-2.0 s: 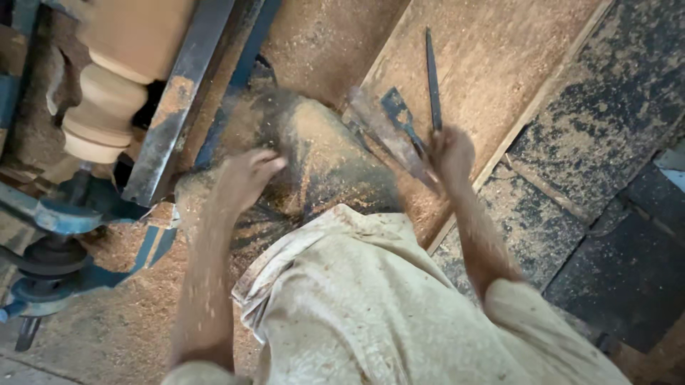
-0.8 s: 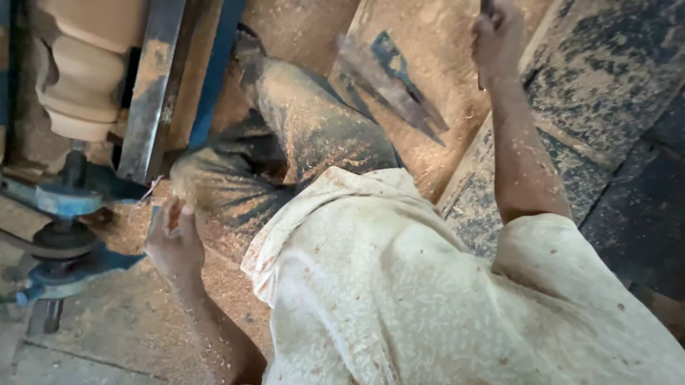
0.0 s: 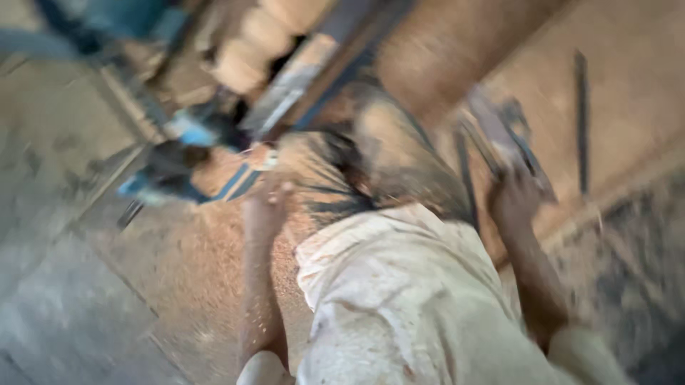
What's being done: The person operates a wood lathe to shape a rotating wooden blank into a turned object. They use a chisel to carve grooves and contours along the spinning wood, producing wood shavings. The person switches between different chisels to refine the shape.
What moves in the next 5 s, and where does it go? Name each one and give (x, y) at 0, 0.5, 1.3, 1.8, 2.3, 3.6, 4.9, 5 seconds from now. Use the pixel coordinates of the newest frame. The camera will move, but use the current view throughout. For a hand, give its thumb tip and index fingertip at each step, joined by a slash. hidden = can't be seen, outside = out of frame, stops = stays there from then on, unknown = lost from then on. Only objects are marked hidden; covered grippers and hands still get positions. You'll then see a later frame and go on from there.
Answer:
narrow flat steel chisel: (484, 152) (491, 154) (384, 106) (343, 107) (342, 108) (332, 113) hidden hidden
left hand: (290, 184)/(285, 176) (311, 130)/(271, 115) (318, 105)/(309, 88) (330, 95)/(326, 64) (326, 91)/(323, 63) (318, 90)/(317, 72) stops
right hand: (499, 176)/(503, 164) (493, 180)/(499, 172) (401, 139)/(398, 141) (340, 127)/(341, 105) (338, 130)/(338, 102) (328, 135)/(325, 116) (299, 118)/(307, 92) (302, 123)/(307, 97)

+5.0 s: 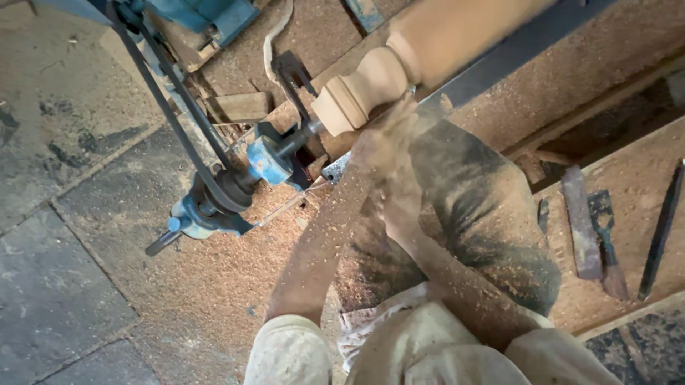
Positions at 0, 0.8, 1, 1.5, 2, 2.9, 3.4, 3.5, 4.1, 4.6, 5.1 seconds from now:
narrow flat steel chisel: hidden (436, 140) (446, 138) (457, 137) (460, 117) (451, 124) (441, 143) (437, 149) outside (637, 216) (637, 216)
wide chisel with wooden handle: (606, 242) (606, 242) (606, 242) (606, 242) (606, 242) (606, 242) (606, 242) (606, 242) (606, 242) (640, 256) (453, 137)
left hand: (409, 132)/(415, 116) (421, 134)/(427, 110) (424, 135)/(432, 106) (423, 149)/(439, 114) (420, 142)/(430, 107) (423, 137)/(425, 106) (421, 140)/(421, 124) (423, 139)/(424, 123) (375, 89)/(351, 33) (348, 158)/(330, 127) (402, 169)/(420, 126)
right hand: (384, 170)/(393, 141) (441, 170)/(440, 145) (452, 164)/(449, 141) (467, 157)/(467, 146) (475, 134)/(468, 111) (468, 149)/(465, 127) (450, 172)/(453, 142) (446, 176)/(448, 149) (638, 259)/(656, 249) (599, 268)/(618, 270) (465, 177)/(465, 159)

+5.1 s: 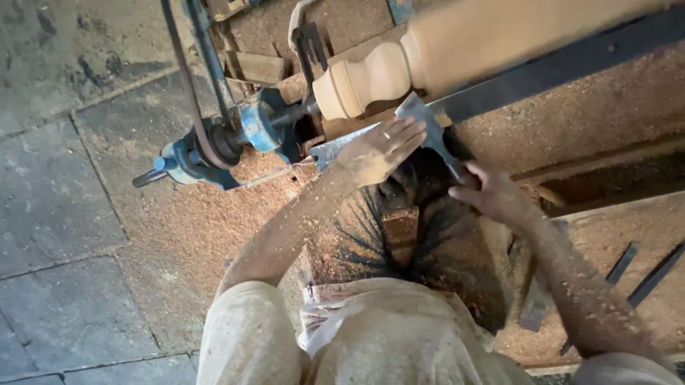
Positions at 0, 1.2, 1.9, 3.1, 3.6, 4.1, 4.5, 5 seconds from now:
wide chisel with wooden handle: (444, 153) (380, 148) (394, 154) (434, 155) (424, 148) (405, 151) (397, 153) (406, 157)
left hand: (394, 171)/(421, 134) (401, 145)/(408, 120) (397, 145)/(407, 122) (399, 156)/(416, 127) (395, 154)/(413, 121) (404, 147)/(411, 121) (403, 142)/(409, 120) (398, 139)/(404, 120)
right hand: (453, 194)/(460, 176) (405, 210)/(430, 165) (416, 208)/(433, 162) (466, 175)/(453, 163) (447, 186)/(457, 156) (425, 194)/(434, 160) (408, 195)/(422, 164) (416, 197)/(429, 165)

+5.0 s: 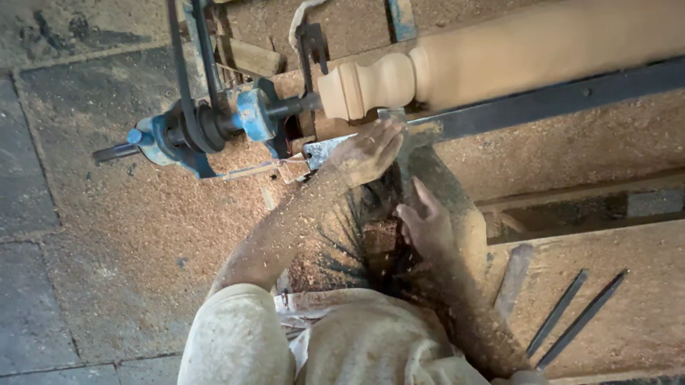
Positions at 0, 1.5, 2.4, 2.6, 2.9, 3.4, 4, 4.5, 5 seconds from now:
wide chisel with wooden handle: (404, 169) (401, 170) (555, 330) stops
dark round-tipped steel gouge: (477, 282) (477, 282) (477, 282) (466, 298) (483, 299) (441, 286) (404, 266) (409, 185) (403, 183)
left hand: (387, 153)/(397, 135) (394, 148)/(407, 125) (296, 214)/(288, 194) (328, 219)/(327, 203) (338, 226)/(345, 222) (422, 241)/(426, 212) (378, 193)/(399, 205) (383, 170)/(413, 154) (386, 164)/(407, 144)
right hand: (401, 212)/(416, 182) (393, 205)/(408, 171) (472, 326)/(466, 321) (437, 321)/(445, 317) (461, 331)/(453, 332) (449, 321)/(453, 318) (423, 301)/(418, 305) (404, 234)/(407, 211) (400, 228)/(407, 202)

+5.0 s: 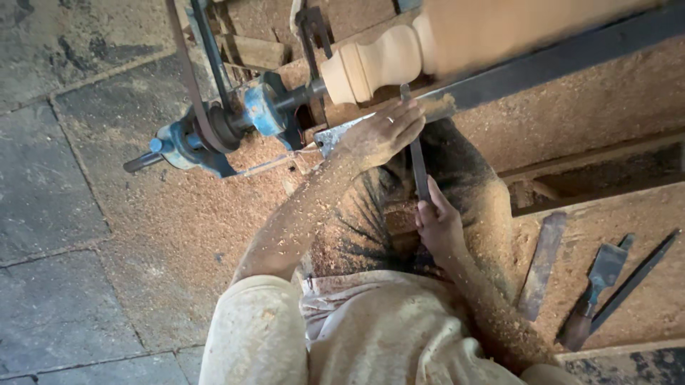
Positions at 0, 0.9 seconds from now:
right hand: (420, 204)/(426, 177) (435, 196)/(439, 169)

